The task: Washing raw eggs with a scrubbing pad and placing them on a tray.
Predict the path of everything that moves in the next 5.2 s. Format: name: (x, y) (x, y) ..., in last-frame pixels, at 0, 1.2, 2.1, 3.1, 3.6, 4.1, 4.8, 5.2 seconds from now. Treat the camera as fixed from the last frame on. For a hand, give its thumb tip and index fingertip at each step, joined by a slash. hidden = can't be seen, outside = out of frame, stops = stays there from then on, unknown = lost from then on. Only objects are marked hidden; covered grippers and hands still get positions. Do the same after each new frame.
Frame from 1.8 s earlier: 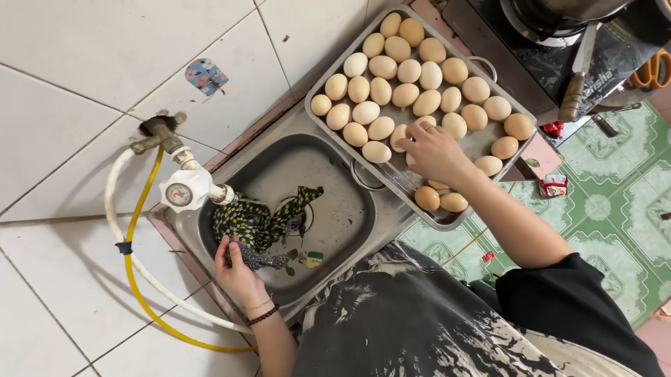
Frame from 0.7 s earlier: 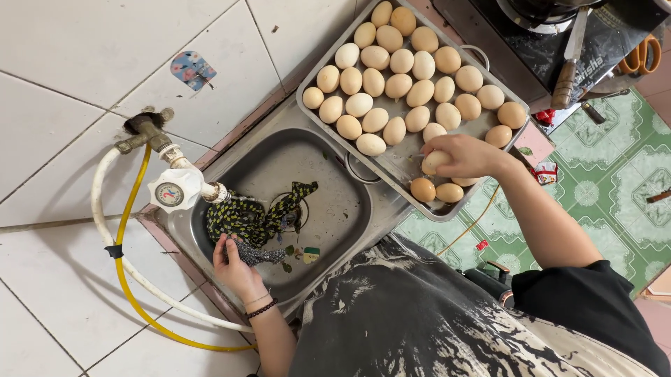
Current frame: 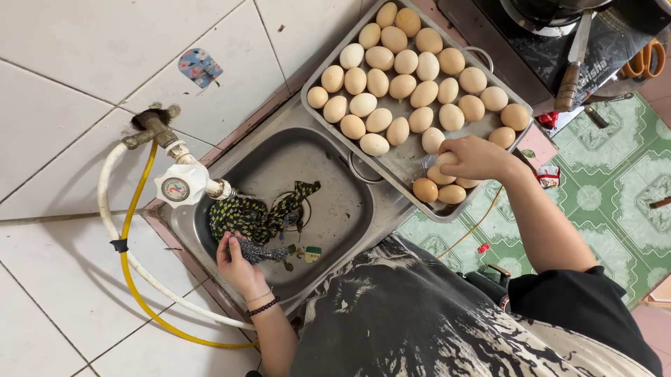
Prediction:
steel wool scrubbing pad: (255, 251) hidden hidden (233, 245) hidden hidden (238, 224) (235, 227)
pale beige egg: (448, 160) hidden hidden (266, 179) (272, 186) (277, 193) (269, 200) (267, 197)
left hand: (232, 239)/(228, 234) (264, 191)/(251, 185) (259, 198)/(255, 192) (202, 234)/(214, 221) (259, 188)/(244, 181) (248, 194)/(238, 187) (213, 212)/(218, 202) (211, 214)/(216, 206)
right hand: (446, 168)/(442, 156) (263, 166)/(247, 172) (263, 167)/(245, 177) (261, 163)/(250, 168) (266, 171)/(255, 173) (274, 178)/(264, 182) (261, 183)/(248, 201) (260, 177)/(253, 185)

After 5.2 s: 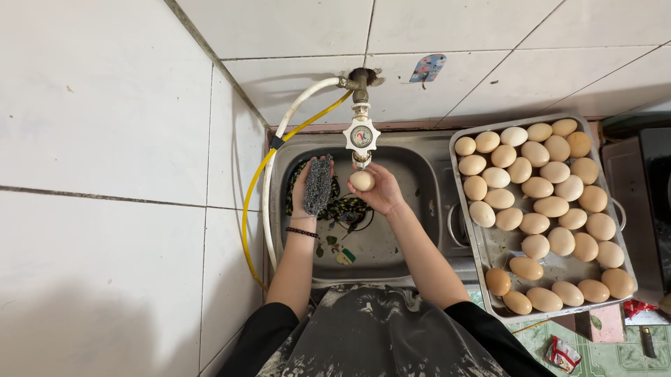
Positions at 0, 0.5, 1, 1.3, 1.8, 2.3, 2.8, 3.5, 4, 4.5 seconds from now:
steel wool scrubbing pad: (318, 184) (340, 193) (331, 196) (326, 197) (318, 200) (352, 205) (334, 201) (313, 208) (313, 210) (317, 204)
pale beige egg: (362, 180) (363, 173) (360, 172) (358, 171) (354, 169) (354, 168) (354, 167) (365, 187) (569, 243) (543, 258)
left hand: (309, 161)/(317, 158) (336, 167)/(336, 158) (364, 172)/(361, 169) (362, 175)/(361, 168) (303, 176)/(312, 171) (355, 161)/(351, 154) (327, 176)/(325, 169) (310, 182)/(310, 177) (309, 180)/(311, 177) (314, 174)/(319, 172)
right hand: (371, 162)/(357, 164) (367, 154)/(357, 161) (366, 165)/(360, 166) (366, 161)/(356, 165) (359, 154)/(342, 160) (360, 158)/(352, 166) (347, 168)/(347, 160) (348, 196)/(361, 175) (526, 250)/(548, 224) (527, 260)/(532, 237)

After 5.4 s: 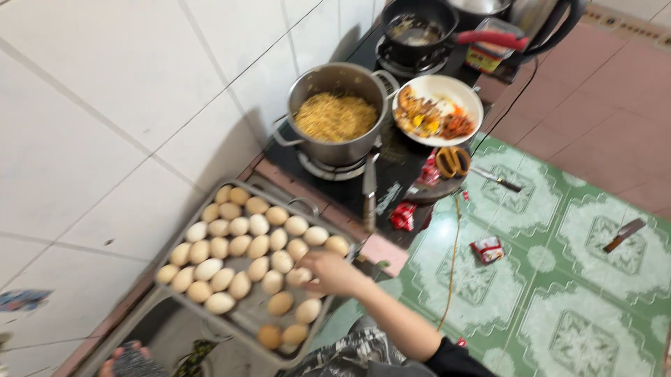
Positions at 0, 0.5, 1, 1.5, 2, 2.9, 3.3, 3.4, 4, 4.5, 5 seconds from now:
steel wool scrubbing pad: (136, 362) (165, 334) outside outside outside outside outside outside outside outside outside
pale beige egg: (299, 276) (288, 286) (288, 286) hidden hidden (293, 309) (293, 310) (293, 311) (293, 314) (285, 313) (285, 313)
cream egg: (281, 262) (281, 262) (281, 262) (281, 262) (281, 262) (281, 262) (281, 262) (281, 262) (281, 262) (281, 262) (276, 275)
tan egg: (280, 304) (280, 304) (280, 304) (280, 304) (276, 327) (282, 325) stops
left hand: (110, 362)/(127, 357) (135, 337)/(148, 327) outside outside outside outside outside outside outside outside outside
right hand: (306, 285)/(299, 268) (357, 268)/(351, 258) (322, 281)/(316, 276) (309, 308)/(294, 296) (313, 317)/(302, 298) (323, 300)/(314, 284) (303, 304)/(318, 288) (306, 305)/(317, 289) (314, 294)/(315, 285) (321, 256)/(320, 246) (318, 269)/(291, 253)

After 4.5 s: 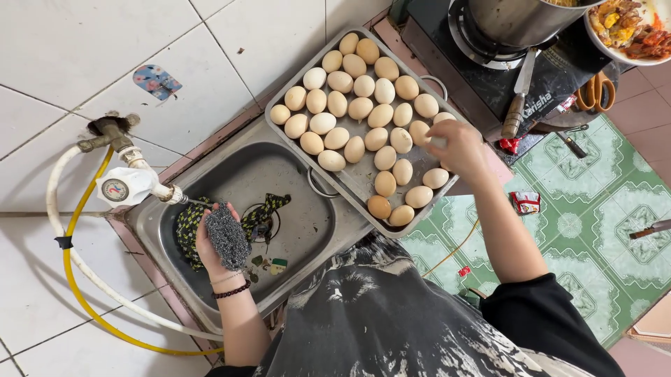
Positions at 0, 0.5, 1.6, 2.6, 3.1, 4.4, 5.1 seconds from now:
steel wool scrubbing pad: (228, 238) (227, 238) (233, 258) hidden hidden (250, 225) (252, 213)
cream egg: (401, 139) (398, 137) (250, 202) hidden hidden (239, 196) (238, 192)
left hand: (203, 213)/(212, 209) (203, 216)/(211, 212) (209, 245)/(212, 242) (243, 189)/(229, 185) (235, 191)/(228, 189) (223, 193)/(219, 191) (221, 192)/(214, 189)
right hand: (429, 143)/(431, 133) (411, 157)/(392, 131) (258, 171)/(251, 190) (256, 168)/(250, 177) (251, 175)/(242, 185) (236, 175)/(228, 187) (232, 170)/(226, 181)

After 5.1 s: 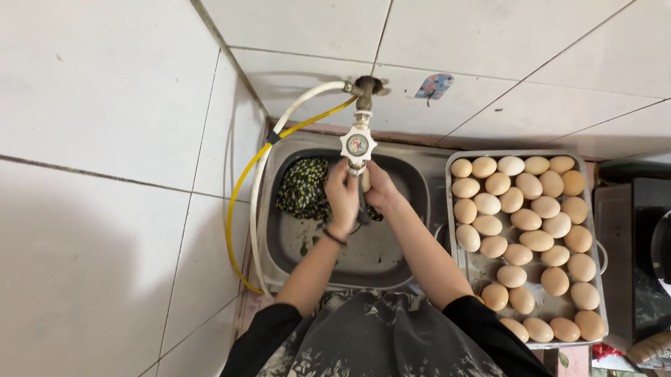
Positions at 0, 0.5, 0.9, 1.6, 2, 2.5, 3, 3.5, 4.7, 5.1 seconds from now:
steel wool scrubbing pad: (360, 204) (344, 191) (334, 183) (347, 210) (338, 195) (329, 182) (349, 206) (330, 183) hidden hidden
cream egg: (364, 180) (362, 178) (360, 177) (355, 189) (357, 187) (359, 184) (355, 185) (351, 186) hidden hidden
left hand: (353, 170)/(350, 163) (369, 182)/(368, 174) (326, 159)/(329, 156) (350, 168)/(351, 167) (360, 176)/(357, 169) (327, 157)/(334, 155) (352, 167)/(355, 163) (329, 159)/(338, 159) (352, 177)/(348, 173) (345, 171)/(347, 169)
right hand: (362, 157)/(351, 161) (365, 156)/(354, 162) (361, 161)/(351, 167) (357, 168)/(350, 176) (363, 169)/(351, 171) (359, 168)/(349, 172) (359, 168)/(349, 169) (353, 171)/(344, 176) stops

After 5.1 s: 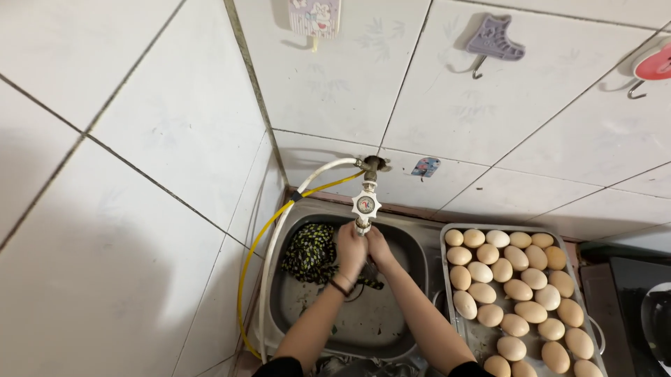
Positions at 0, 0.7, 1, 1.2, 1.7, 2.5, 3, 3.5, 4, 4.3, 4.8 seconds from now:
steel wool scrubbing pad: hidden (361, 259) (335, 222) (354, 250) (339, 256) (317, 263) (319, 264) (316, 264) stops
cream egg: hidden (367, 240) (364, 232) (362, 229) (404, 248) (519, 297) (544, 346) (534, 349) (538, 348) (541, 347) (546, 345)
left hand: (356, 225)/(358, 224) (355, 214)/(359, 214) (333, 205)/(343, 203) (349, 209)/(351, 203) (361, 216)/(361, 212) (319, 239)/(327, 241) (323, 240)/(331, 241) (319, 240)/(327, 241) stops
right hand: (365, 228)/(357, 228) (367, 226)/(361, 229) (369, 219)/(352, 227) (367, 217)/(359, 227) (369, 221)/(361, 224) (508, 307)/(508, 285) (531, 351)/(546, 334) (525, 357)/(535, 339) (506, 350)/(511, 341) (509, 350)/(509, 346) (542, 342)/(538, 331)

